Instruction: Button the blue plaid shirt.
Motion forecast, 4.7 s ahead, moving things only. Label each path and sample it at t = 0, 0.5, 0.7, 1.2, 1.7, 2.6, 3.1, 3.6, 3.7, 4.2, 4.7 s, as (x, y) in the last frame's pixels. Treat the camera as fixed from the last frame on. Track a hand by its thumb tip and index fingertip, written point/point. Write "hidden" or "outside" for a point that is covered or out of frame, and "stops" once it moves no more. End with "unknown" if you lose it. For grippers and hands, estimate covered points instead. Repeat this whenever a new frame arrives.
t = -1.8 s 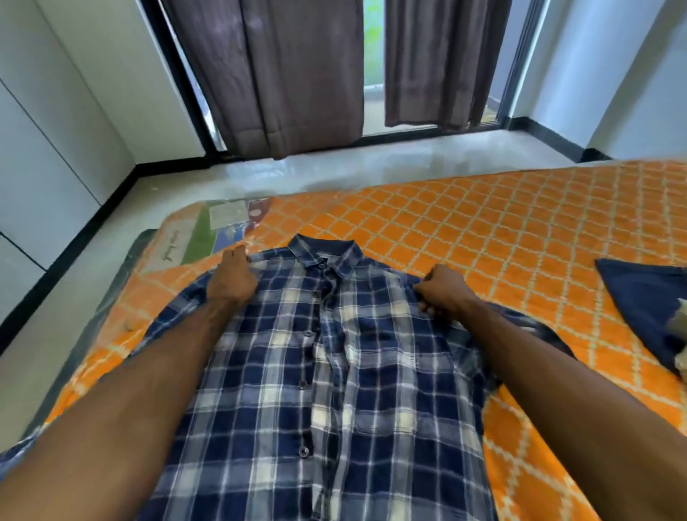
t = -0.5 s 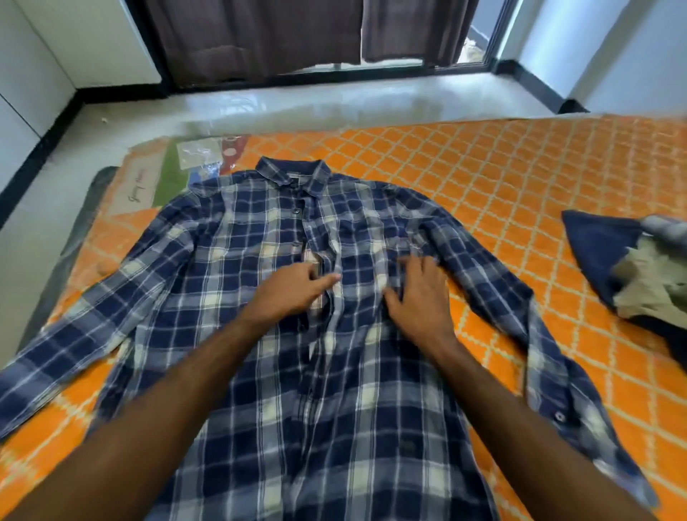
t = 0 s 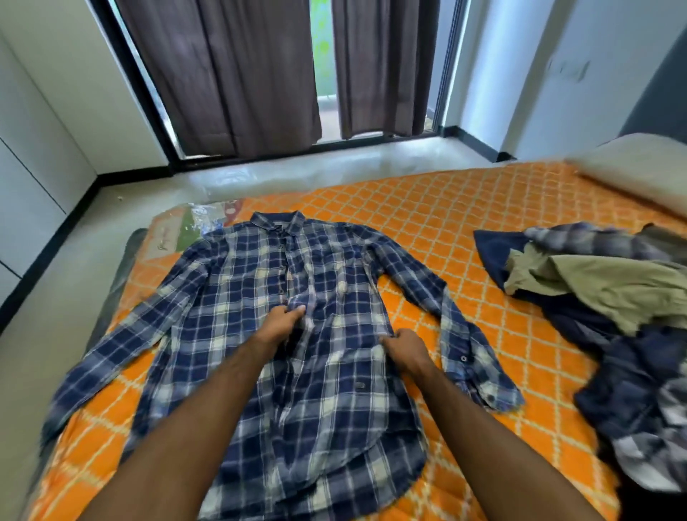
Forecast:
blue plaid shirt: (292, 317) (289, 335) (291, 343) (289, 346) (287, 341) (275, 336) (282, 335) (277, 339) (276, 338) (271, 333) (279, 332)
left hand: (305, 305)/(304, 315) (294, 397)/(286, 403) (305, 417)/(285, 411) (289, 410)/(279, 422) (278, 445)/(277, 449) (288, 426)/(288, 415) (307, 394)/(295, 396) (284, 390)/(280, 397) (280, 393)/(277, 399) (287, 396)/(284, 401) (289, 394)/(288, 399)
right hand: (380, 337)/(390, 347) (409, 388)/(417, 374) (397, 452)/(388, 411) (437, 439)/(432, 429) (403, 456)/(396, 459) (367, 409)/(374, 407) (369, 417)/(369, 406) (313, 403)/(321, 402) (300, 405)/(306, 406) (294, 399)/(297, 392) (294, 403)/(298, 396)

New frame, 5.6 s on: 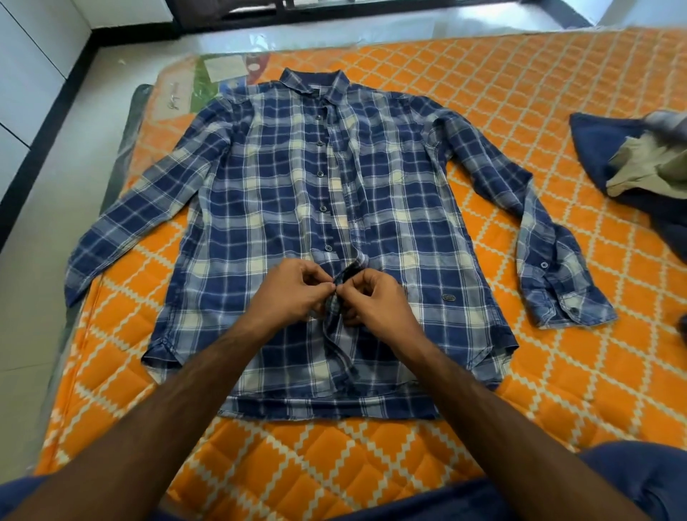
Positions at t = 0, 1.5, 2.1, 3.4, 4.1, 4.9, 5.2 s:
left hand: (333, 283)/(333, 287) (330, 239)/(327, 236) (329, 245)/(327, 241) (326, 210)/(325, 202) (328, 201)/(325, 196) (330, 211)/(328, 206) (330, 212)/(327, 207)
right hand: (341, 285)/(344, 291) (340, 238)/(348, 241) (345, 243)/(339, 245) (334, 203)/(344, 203) (353, 190)/(350, 195) (341, 202)/(341, 198) (341, 210)/(344, 200)

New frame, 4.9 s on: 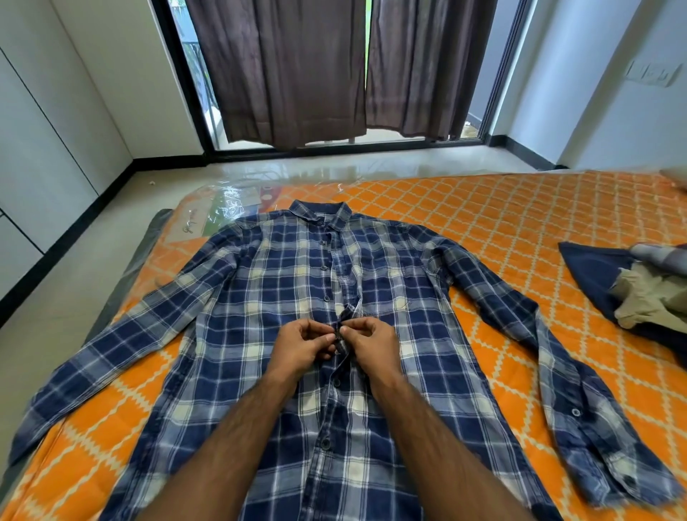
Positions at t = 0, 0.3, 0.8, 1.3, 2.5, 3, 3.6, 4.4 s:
left hand: (332, 340)/(330, 335) (332, 341)/(329, 335) (336, 330)/(332, 334) (327, 333)/(326, 334) (321, 298)/(322, 299) (326, 306)/(325, 299) (322, 306)/(322, 299) (325, 299)/(322, 300)
right hand: (343, 330)/(344, 326) (343, 339)/(347, 328) (338, 338)/(348, 328) (333, 338)/(347, 327) (353, 286)/(352, 293) (340, 310)/(344, 298) (332, 303)/(334, 299) (325, 301)/(331, 305)

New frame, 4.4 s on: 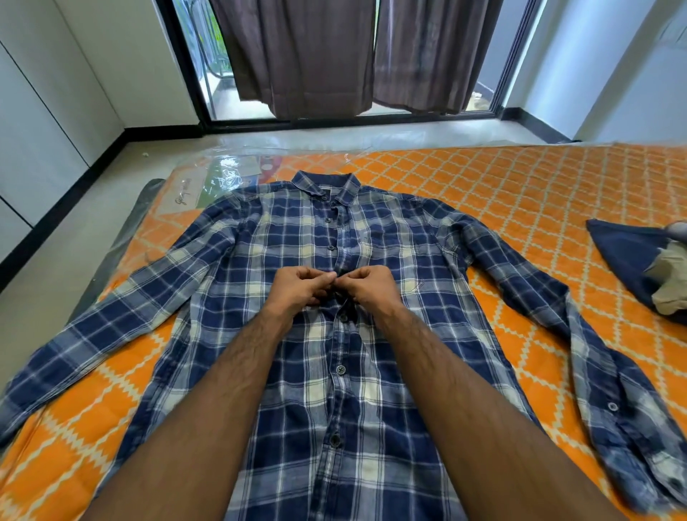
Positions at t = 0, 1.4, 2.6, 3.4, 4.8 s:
blue plaid shirt: (338, 319) (337, 353) (347, 448) (344, 467) (346, 394)
left hand: (333, 279)/(329, 280) (309, 485)/(315, 442) outside (340, 456)/(333, 431) (331, 295)/(332, 296)
right hand: (333, 281)/(339, 285) (427, 490)/(430, 476) outside (367, 457)/(362, 440) (343, 301)/(350, 303)

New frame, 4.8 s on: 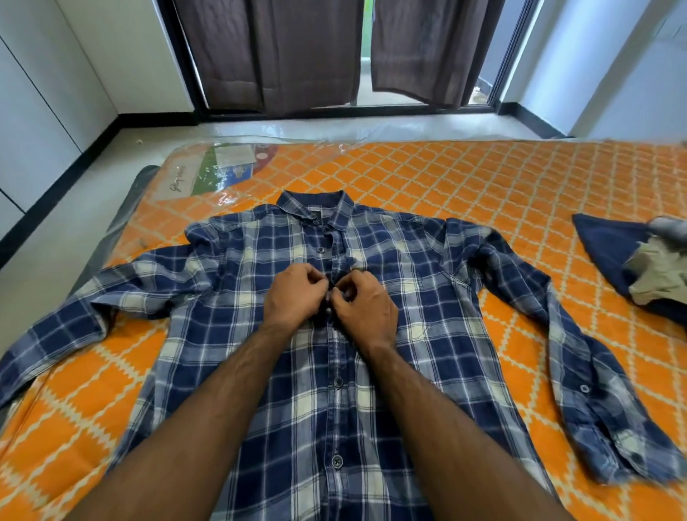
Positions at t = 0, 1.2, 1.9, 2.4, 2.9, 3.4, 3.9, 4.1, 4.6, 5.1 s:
left hand: (322, 281)/(323, 283) (324, 293)/(324, 290) (322, 287)/(323, 286) (322, 287)/(322, 286) (321, 288)/(320, 286) (310, 248)/(316, 242) (319, 252)/(318, 250) (321, 254)/(318, 250) (325, 259)/(323, 252) (324, 255)/(323, 253)
right hand: (334, 287)/(340, 289) (332, 291)/(335, 291) (328, 287)/(335, 292) (328, 287)/(335, 291) (331, 285)/(335, 290) (318, 247)/(332, 246) (347, 254)/(344, 255) (344, 254)/(347, 254) (328, 253)/(332, 254) (330, 257)/(332, 258)

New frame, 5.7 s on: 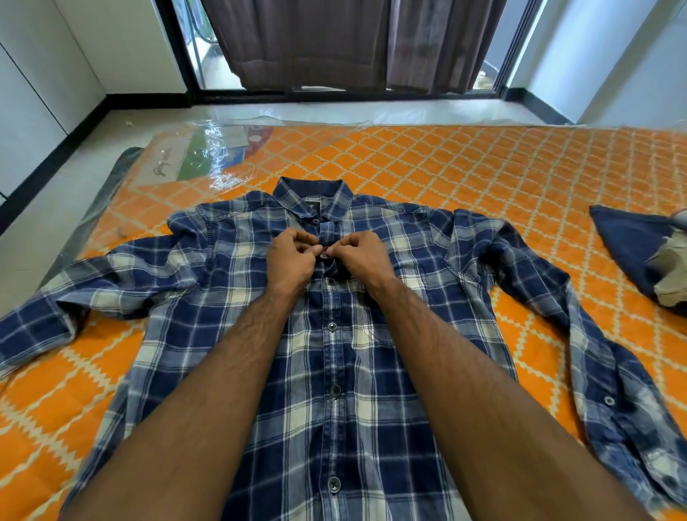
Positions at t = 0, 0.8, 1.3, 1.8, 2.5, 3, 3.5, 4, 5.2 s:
left hand: (318, 246)/(312, 241) (310, 219)/(313, 208) (313, 223)/(312, 220) (327, 219)/(327, 215) (322, 224)/(324, 219) (322, 225)/(324, 218) (320, 228)/(319, 223) (323, 228)/(312, 222) (325, 225)/(324, 223)
right hand: (327, 251)/(329, 256) (335, 222)/(337, 222) (345, 228)/(345, 221) (341, 218)/(342, 220) (334, 226)/(337, 225) (331, 228)/(334, 230) stops

